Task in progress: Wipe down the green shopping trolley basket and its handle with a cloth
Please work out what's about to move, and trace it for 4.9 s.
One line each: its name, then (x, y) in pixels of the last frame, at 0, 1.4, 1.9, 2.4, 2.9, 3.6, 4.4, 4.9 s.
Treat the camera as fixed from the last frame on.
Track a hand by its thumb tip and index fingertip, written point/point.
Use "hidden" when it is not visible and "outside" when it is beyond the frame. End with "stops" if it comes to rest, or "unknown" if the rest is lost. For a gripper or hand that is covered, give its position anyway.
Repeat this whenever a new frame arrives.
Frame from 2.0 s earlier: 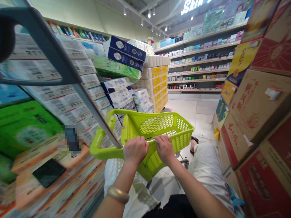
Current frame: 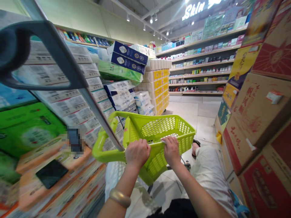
white wiping cloth: (169, 137) (170, 137) (160, 140) (170, 137) (166, 139) (170, 137) (158, 140) (178, 138)
left hand: (146, 144)/(144, 147) (146, 144)/(144, 147) (146, 143)/(144, 147) (146, 144)/(144, 148) (146, 144)/(144, 147) (147, 144)/(145, 148) (147, 144)/(145, 147) (139, 144)/(137, 148)
right hand: (166, 145)/(160, 141) (170, 144)/(164, 139) (160, 146)/(154, 143) (169, 144)/(163, 140) (163, 145)/(158, 141) (171, 144)/(164, 139) (154, 148)/(148, 145) (179, 142)/(173, 139)

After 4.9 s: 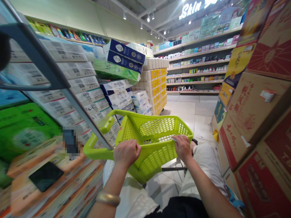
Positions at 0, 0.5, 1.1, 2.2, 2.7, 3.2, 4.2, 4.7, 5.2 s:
white wiping cloth: (176, 137) (181, 137) (167, 138) (182, 138) (156, 142) (182, 137) (160, 142) (177, 140) (156, 142)
left hand: (137, 144)/(135, 148) (149, 149)/(149, 140) (147, 152)/(148, 142) (150, 154)/(152, 142) stops
right hand: (177, 141)/(171, 138) (182, 141)/(176, 136) (168, 145)/(162, 140) (183, 142)/(178, 137) (158, 148)/(152, 143) (179, 142)/(174, 138) (162, 147)/(156, 142) (177, 143)/(172, 138) (157, 148)/(151, 142)

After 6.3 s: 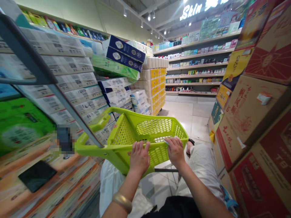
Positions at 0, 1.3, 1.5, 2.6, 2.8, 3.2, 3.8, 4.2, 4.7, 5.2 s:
white wiping cloth: (170, 140) (173, 140) (164, 142) (184, 142) (184, 142) (164, 145) (173, 144) (178, 143) (160, 143) (152, 142)
right hand: (170, 145)/(164, 140) (172, 149)/(166, 141) (165, 152)/(158, 146) (185, 147)/(179, 142) (185, 147)/(179, 141) (169, 149)/(162, 145) (154, 153)/(147, 148) (179, 146)/(173, 142) (165, 147)/(159, 143) (153, 146)/(148, 141)

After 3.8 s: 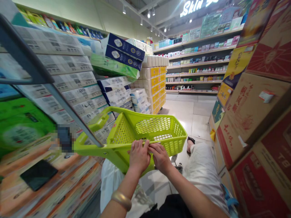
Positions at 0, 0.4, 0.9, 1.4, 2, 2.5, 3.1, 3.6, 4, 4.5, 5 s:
white wiping cloth: (173, 143) (178, 142) (160, 143) (152, 142) (154, 142) (157, 141) (157, 141) (161, 141) (154, 142) (159, 139) (169, 139)
right hand: (154, 152)/(147, 148) (179, 145)/(173, 141) (165, 147)/(159, 142) (153, 145)/(148, 140) (156, 145)/(149, 140) (159, 147)/(152, 139) (155, 147)/(151, 141) (162, 145)/(158, 140) (153, 146)/(149, 142) (161, 144)/(157, 139) (170, 143)/(165, 140)

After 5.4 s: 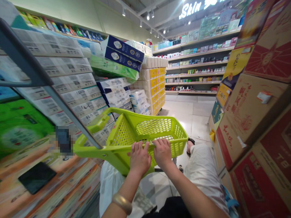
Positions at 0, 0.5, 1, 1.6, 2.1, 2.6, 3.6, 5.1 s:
green shopping trolley: (142, 137) (143, 138) (144, 137) (153, 131) (156, 127) (157, 129) (155, 129) (154, 130)
white wiping cloth: (158, 141) (177, 140) (180, 143) (175, 148) (175, 146) (176, 144) (154, 157) (172, 148)
left hand: (147, 154)/(149, 143) (147, 154)/(149, 144) (145, 152)/(148, 142) (142, 146)/(144, 132) (154, 153)/(158, 140) (153, 161)/(152, 147) (151, 160)/(151, 149) (150, 160)/(152, 154)
right hand: (158, 146)/(154, 143) (176, 142)/(173, 141) (181, 145)/(176, 142) (178, 154)/(172, 145) (160, 158)/(154, 147) (175, 150)/(169, 148) (156, 161)/(151, 156) (176, 152)/(168, 147)

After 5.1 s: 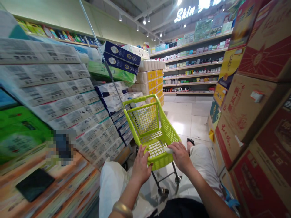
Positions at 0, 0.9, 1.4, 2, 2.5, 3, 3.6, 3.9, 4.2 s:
white wiping cloth: (170, 149) (172, 146) (169, 149) (158, 156) (154, 157) (163, 152) (167, 149) (152, 158) (168, 148)
right hand: (174, 153)/(166, 148) (175, 152)/(167, 147) (173, 152)/(166, 148) (164, 157)/(156, 154) (162, 161)/(152, 156) (166, 156)/(159, 152) (169, 154)/(162, 149) (156, 161)/(148, 156) (171, 155)/(163, 149)

